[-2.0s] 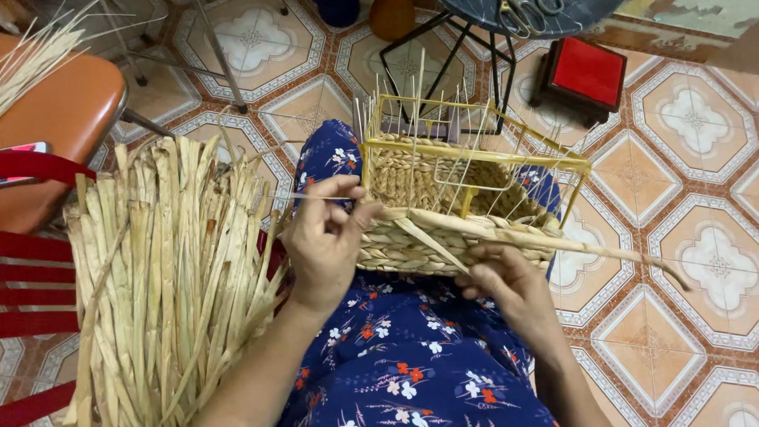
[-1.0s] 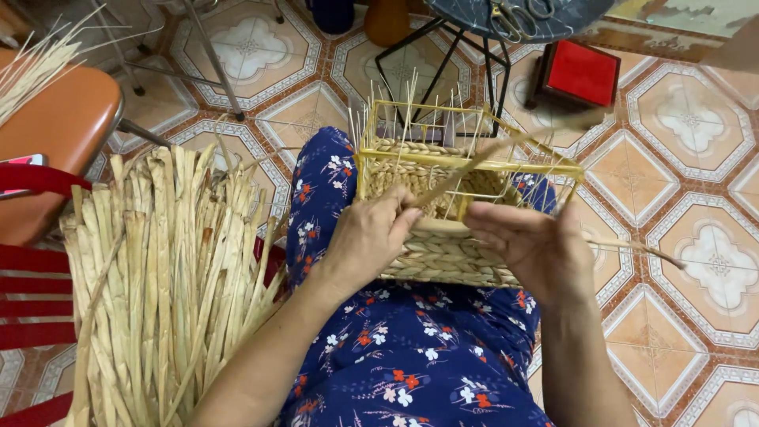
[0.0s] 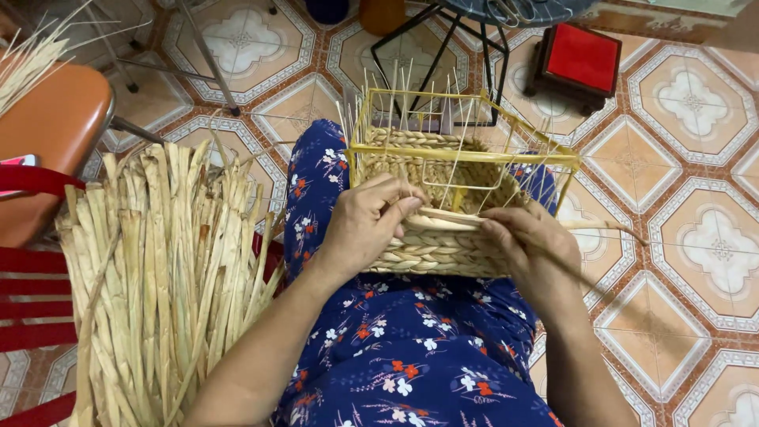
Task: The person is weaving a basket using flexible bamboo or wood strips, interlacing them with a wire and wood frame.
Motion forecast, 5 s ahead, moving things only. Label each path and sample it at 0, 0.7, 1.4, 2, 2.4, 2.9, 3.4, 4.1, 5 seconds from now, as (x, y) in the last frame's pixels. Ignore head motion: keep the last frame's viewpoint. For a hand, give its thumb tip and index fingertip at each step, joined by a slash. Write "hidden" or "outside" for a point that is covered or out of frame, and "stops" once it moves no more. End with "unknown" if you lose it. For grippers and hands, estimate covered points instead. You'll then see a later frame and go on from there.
thick dried strip with dark tip: (522, 224) (508, 312) (530, 212) (495, 231) (509, 235) (484, 261) (481, 271) (478, 285) (527, 312)
thin tapered dried strip: (551, 261) (509, 235) (482, 243) (478, 277) (468, 260) (496, 208) (471, 156) (478, 213) (559, 234)
left hand: (416, 204)/(422, 198) (438, 239)/(448, 216) (418, 221)/(427, 213) (442, 215)/(445, 212) (425, 212)/(423, 196) (452, 233)/(446, 225) (436, 239)/(431, 216) (451, 214)/(454, 207) (403, 211)/(410, 197)
right hand: (486, 225)/(490, 213) (515, 243)/(496, 223) (454, 226)/(448, 204) (489, 237)/(504, 226) (481, 270)/(490, 252) (510, 208)/(525, 192) (448, 232)/(440, 208) (490, 192)/(485, 188) (634, 235)/(603, 211)

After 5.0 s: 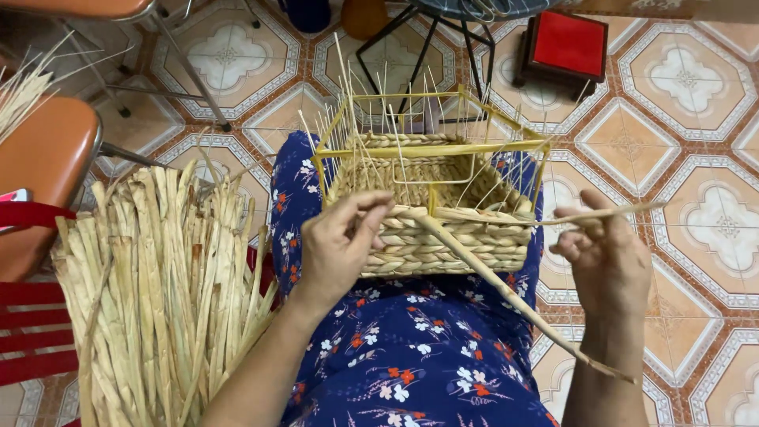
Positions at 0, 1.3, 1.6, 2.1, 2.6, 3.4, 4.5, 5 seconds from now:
woven basket with yellow wire frame: (429, 195) (437, 190) (436, 190) (433, 193) (433, 192) (429, 194) (412, 200) (412, 200)
thick dried strip with dark tip: (516, 302) (539, 222) (568, 232) (499, 229) (501, 248) (505, 253) (493, 266) (493, 266)
thin tapered dried strip: (546, 221) (495, 262) (520, 220) (561, 152) (556, 263) (558, 222) (560, 209) (560, 209)
long dried straw strip: hidden hidden hidden hidden hidden hidden (204, 305) (178, 274)
left hand: (382, 210)/(388, 196) (475, 215)/(481, 203) (455, 191)/(463, 186) (467, 210)/(469, 207) (469, 192)/(465, 196) (459, 196)/(466, 186) (206, 272)/(198, 266) (189, 265)/(193, 258)
right hand: (620, 216)/(588, 195) (519, 228)/(527, 200) (488, 251)/(473, 236) (514, 217)/(495, 205) (491, 222)/(492, 175) (555, 215)/(540, 220) unknown

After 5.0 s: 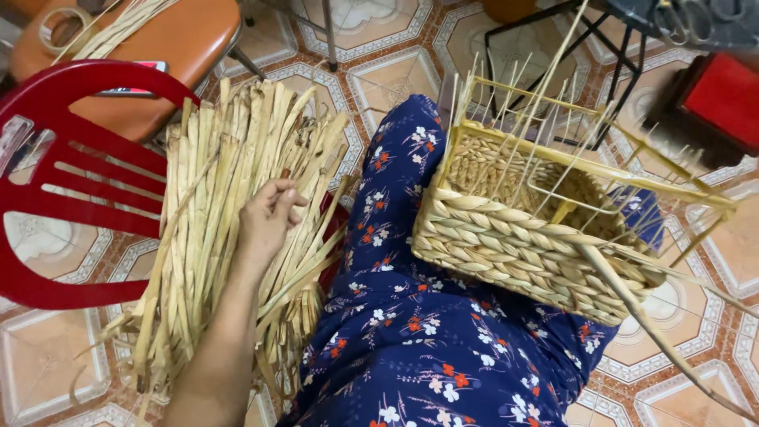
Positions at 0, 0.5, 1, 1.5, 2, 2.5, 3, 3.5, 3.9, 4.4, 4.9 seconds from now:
woven basket with yellow wire frame: (551, 216) (551, 216) (573, 215) (584, 213) (576, 214) (576, 213) (581, 215) (579, 213) (567, 214) stops
thick dried strip with dark tip: (652, 332) (652, 332) (708, 345) (648, 298) (654, 298) (699, 240) (745, 296) outside (700, 334) (696, 331) (715, 349)
thin tapered dried strip: (682, 275) (682, 275) (682, 275) (682, 275) (682, 275) (666, 302) (650, 331) (628, 302) hidden hidden hidden
long dried straw strip: (282, 196) (603, 332) outside outside outside outside (662, 394) (655, 419) outside outside (716, 310)
left hand: (295, 192)/(298, 187) (525, 305)/(533, 292) (623, 262)/(637, 242) (609, 279)/(626, 270) (632, 252)/(636, 240) (625, 266)/(629, 256) (670, 276)/(677, 265) (664, 273)/(669, 251) (663, 293)/(659, 278) (648, 268)/(656, 263) (683, 277)/(685, 271)
right hand: (676, 371)/(654, 320) (742, 354)/(713, 330) outside (641, 270)/(655, 244) (648, 325)/(672, 313) (679, 290)/(676, 281) (702, 295)/(728, 277) (644, 341)/(668, 330) (731, 313)/(742, 304) (707, 284)/(698, 275) (705, 310)/(721, 294)

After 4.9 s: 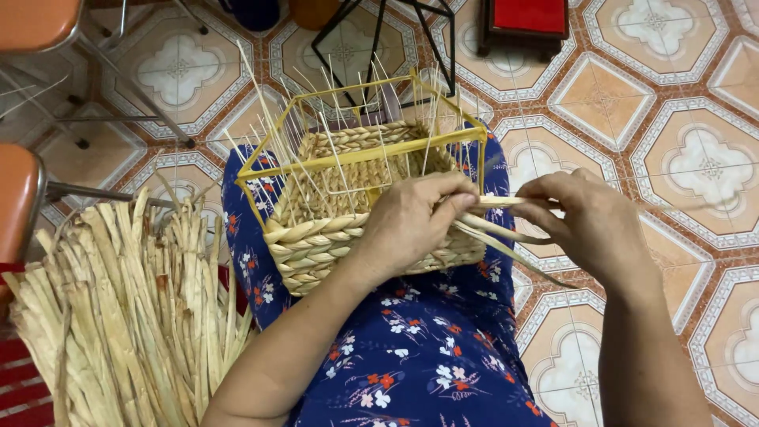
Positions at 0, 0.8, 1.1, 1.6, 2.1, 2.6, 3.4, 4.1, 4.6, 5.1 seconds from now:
woven basket with yellow wire frame: (370, 193) (372, 198) (375, 196) (375, 198) (378, 197) (371, 194) (331, 149) (373, 205) stops
thick dried strip with dark tip: (510, 251) (504, 180) (475, 175) (485, 158) (529, 196) (525, 188) (445, 107) (263, 262) (275, 260) (274, 193)
long dried straw strip: (534, 204) (570, 219) (586, 227) (501, 231) (506, 238) (577, 232) (402, 38) (369, 165) (354, 238) (348, 241)
left hand: (470, 203)/(473, 195) (487, 211)/(472, 204) (485, 217)/(470, 212) (478, 212)/(473, 189) (450, 184)/(454, 169) (469, 200)/(476, 187) (342, 91)/(319, 91) (244, 229)/(242, 204) (251, 229)/(252, 218) (258, 218)/(264, 211)
right hand: (516, 212)/(522, 192) (540, 205)/(551, 203) (498, 184)/(498, 171) (489, 188)/(489, 146) (535, 188)/(528, 186) (541, 229)/(531, 211) (533, 162)/(536, 143) (479, 221)/(493, 196) (334, 239)/(320, 225) (275, 239)/(243, 233)

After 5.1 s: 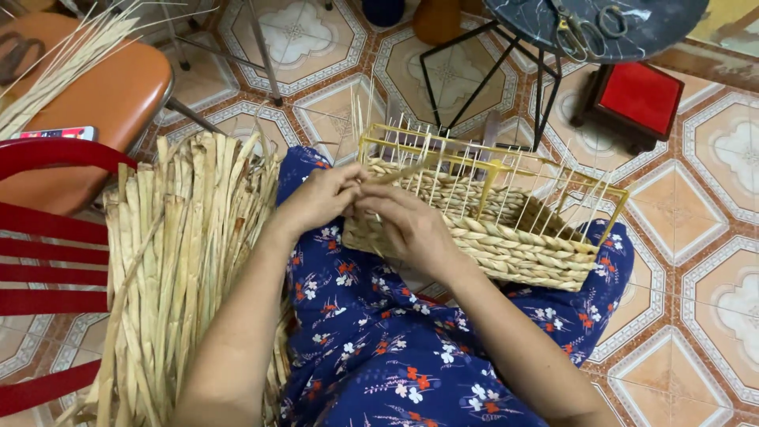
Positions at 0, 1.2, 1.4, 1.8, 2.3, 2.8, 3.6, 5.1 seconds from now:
thick dried strip with dark tip: (401, 173) (396, 165) (393, 163) (399, 170) (385, 156) hidden hidden hidden
long dried straw strip: (433, 243) (479, 243) (500, 260) (501, 274) (422, 241) (422, 252) (424, 250) (424, 241)
left hand: (362, 189)/(369, 184) (385, 185)/(385, 184) (381, 181)/(384, 183) (387, 194)/(389, 190) (380, 180)/(393, 164) (393, 197)/(402, 191) (396, 180)/(396, 185) (270, 243)/(281, 233)
right hand: (386, 216)/(365, 199) (420, 190)/(412, 176) (390, 224)/(390, 191) (411, 190)/(408, 174) (419, 211)/(396, 205) (419, 201)/(414, 186) (421, 207)/(423, 205) (457, 214)/(451, 204)

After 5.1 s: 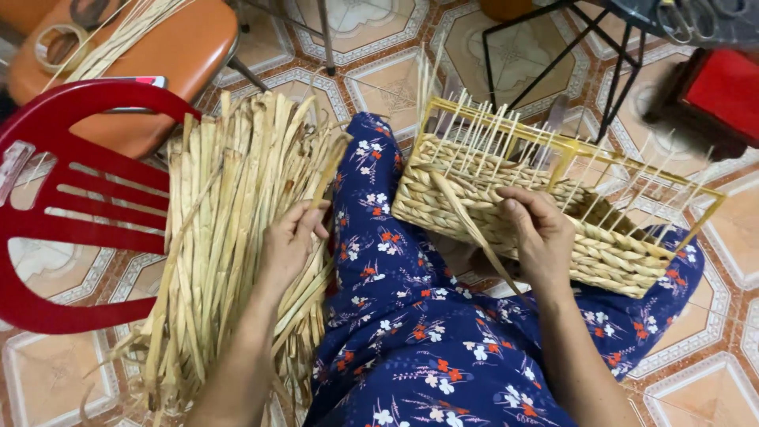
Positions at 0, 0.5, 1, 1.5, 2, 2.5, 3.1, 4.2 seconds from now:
woven basket with yellow wire frame: (543, 208) (550, 204) (548, 202) (558, 205) (556, 207) (554, 211) (548, 206) (547, 206)
long dried straw strip: (472, 228) (504, 270) (497, 264) (480, 261) (483, 277) (548, 100) (602, 159) hidden
long flat dried straw strip: (318, 202) (586, 269) (599, 251) (613, 231) (604, 248) (602, 270) (594, 287) (613, 233)
left hand: (318, 213)/(329, 206) (450, 206)/(453, 192) (448, 171)/(446, 160) (440, 188)/(439, 182) (454, 165)/(446, 153) (454, 169)/(453, 169) (465, 180)/(461, 178) (465, 170)/(477, 174)
right hand: (511, 204)/(505, 193) outside/(752, 238) unknown

